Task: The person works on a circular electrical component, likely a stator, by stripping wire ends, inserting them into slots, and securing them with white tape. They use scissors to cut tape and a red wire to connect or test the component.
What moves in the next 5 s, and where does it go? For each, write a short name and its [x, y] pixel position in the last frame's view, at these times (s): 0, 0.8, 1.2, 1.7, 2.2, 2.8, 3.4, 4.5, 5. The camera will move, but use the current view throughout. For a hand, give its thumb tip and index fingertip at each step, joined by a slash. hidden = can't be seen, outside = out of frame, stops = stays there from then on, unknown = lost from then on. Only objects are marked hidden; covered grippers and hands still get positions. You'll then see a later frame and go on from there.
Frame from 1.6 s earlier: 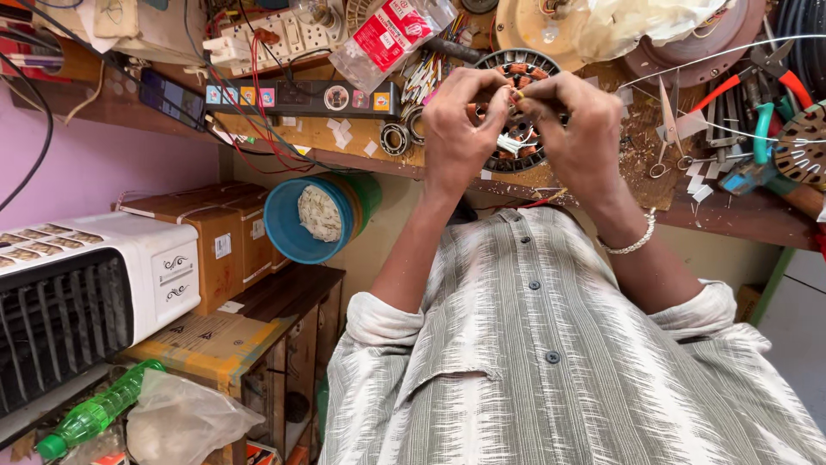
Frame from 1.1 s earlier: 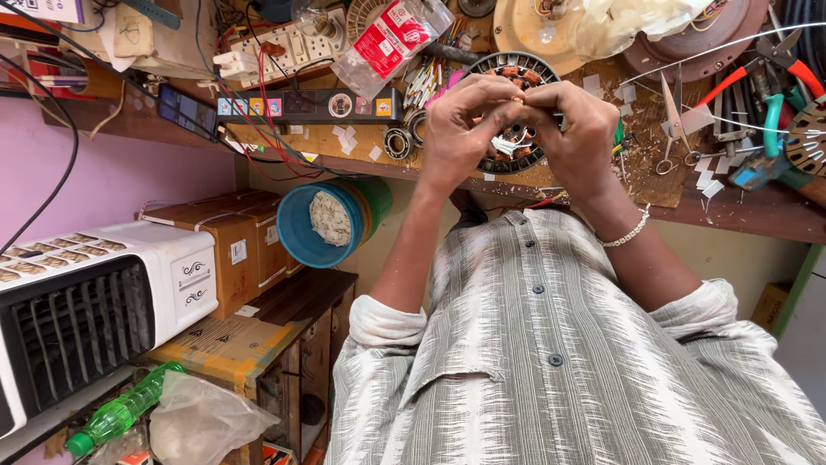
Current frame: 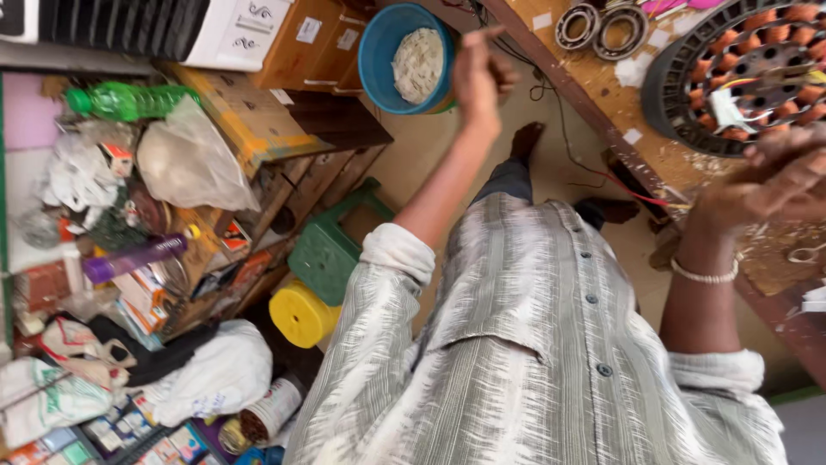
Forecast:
red test lead wire: hidden outside outside outside [421, 80] [408, 20] [525, 105] hidden hidden
left hand: [477, 40]/[499, 34] outside outside [481, 19]/[523, 30] [483, 99]/[507, 121] [422, 85]/[438, 99] [461, 117]/[462, 130] outside outside
right hand: [820, 149]/[801, 140] [679, 201]/[682, 210] [509, 81]/[538, 30] [477, 58]/[474, 41] [584, 16]/[532, 35] [815, 50]/outside outside unknown

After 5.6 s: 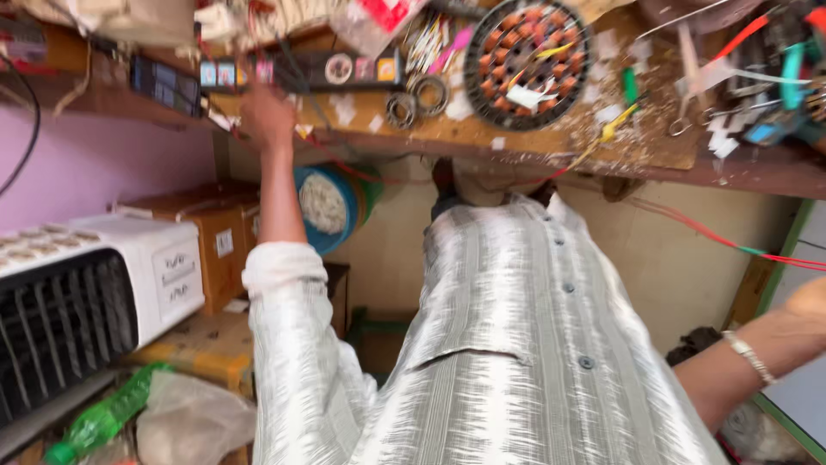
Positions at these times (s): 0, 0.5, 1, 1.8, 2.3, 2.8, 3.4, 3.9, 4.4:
red test lead wire: [703, 232] [566, 176] [578, 221] [578, 208] [578, 208] [580, 210] [577, 209] [572, 215] [560, 221]
left hand: [285, 88]/[237, 49] [558, 164]/[577, 157] [496, 151]/[513, 152] [497, 129]/[503, 112] [497, 131]/[502, 112] [497, 137]/[503, 119] [493, 142]/[497, 123] [487, 140]/[494, 124] [483, 144]/[489, 128]
right hand: outside [561, 208]/[567, 198] [685, 155]/[687, 161] [693, 127]/[699, 116] [692, 117]/[680, 102] [689, 122]/[676, 112] [673, 110]/[667, 101] [647, 151]/[658, 140] [647, 165]/[648, 154]

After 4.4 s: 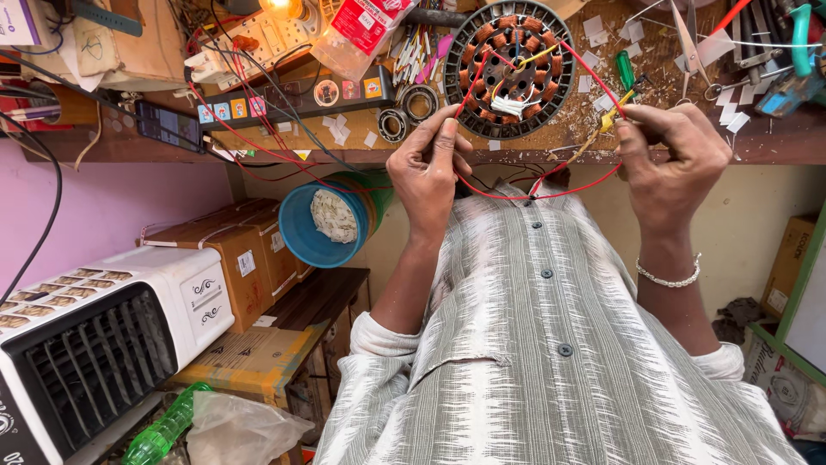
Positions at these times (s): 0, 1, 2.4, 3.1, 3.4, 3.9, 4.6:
red test lead wire: [542, 196] [524, 206] [532, 195] [532, 184] [539, 186] [529, 186] [529, 174]
left hand: [452, 123]/[457, 104] [453, 125]/[459, 106] [452, 123]/[450, 101] [446, 122]/[444, 100] [443, 121]/[442, 99] [441, 117]/[440, 96] [449, 118]/[455, 94]
right hand: [634, 124]/[633, 112] [583, 145]/[575, 127] [604, 114]/[598, 104] [596, 64]/[591, 54] [620, 80]/[620, 71] [602, 88]/[591, 82] [617, 90]/[622, 69]

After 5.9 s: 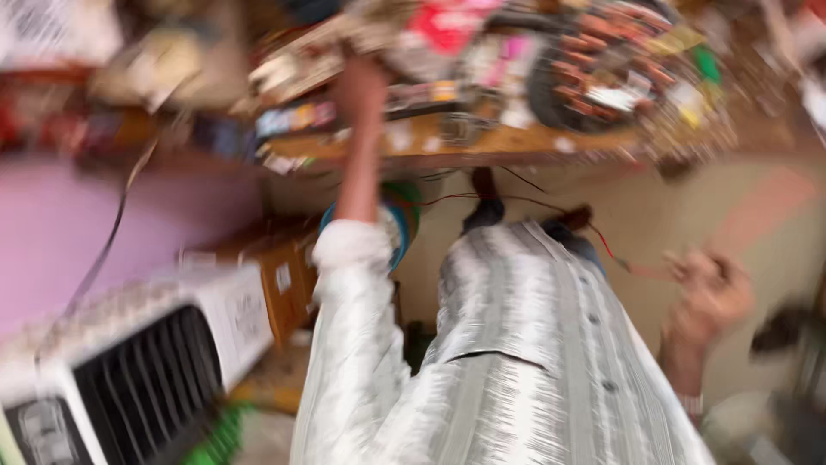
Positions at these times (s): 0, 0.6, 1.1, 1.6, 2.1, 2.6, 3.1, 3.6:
red test lead wire: [607, 248] [428, 148] stops
plastic bottle with blue label and white cap: hidden hidden hidden hidden [742, 238] [764, 250] [818, 212] outside
left hand: [363, 67]/[339, 43] [608, 185]/[599, 183] outside [670, 47]/[666, 34] [766, 234]/[762, 224] outside outside outside
right hand: [698, 253]/[708, 250] [506, 157]/[487, 148] [719, 239]/[703, 242] [659, 282]/[655, 277] [705, 254]/[770, 220] [722, 256]/[757, 178] [784, 227]/[747, 139] [793, 150]/outside

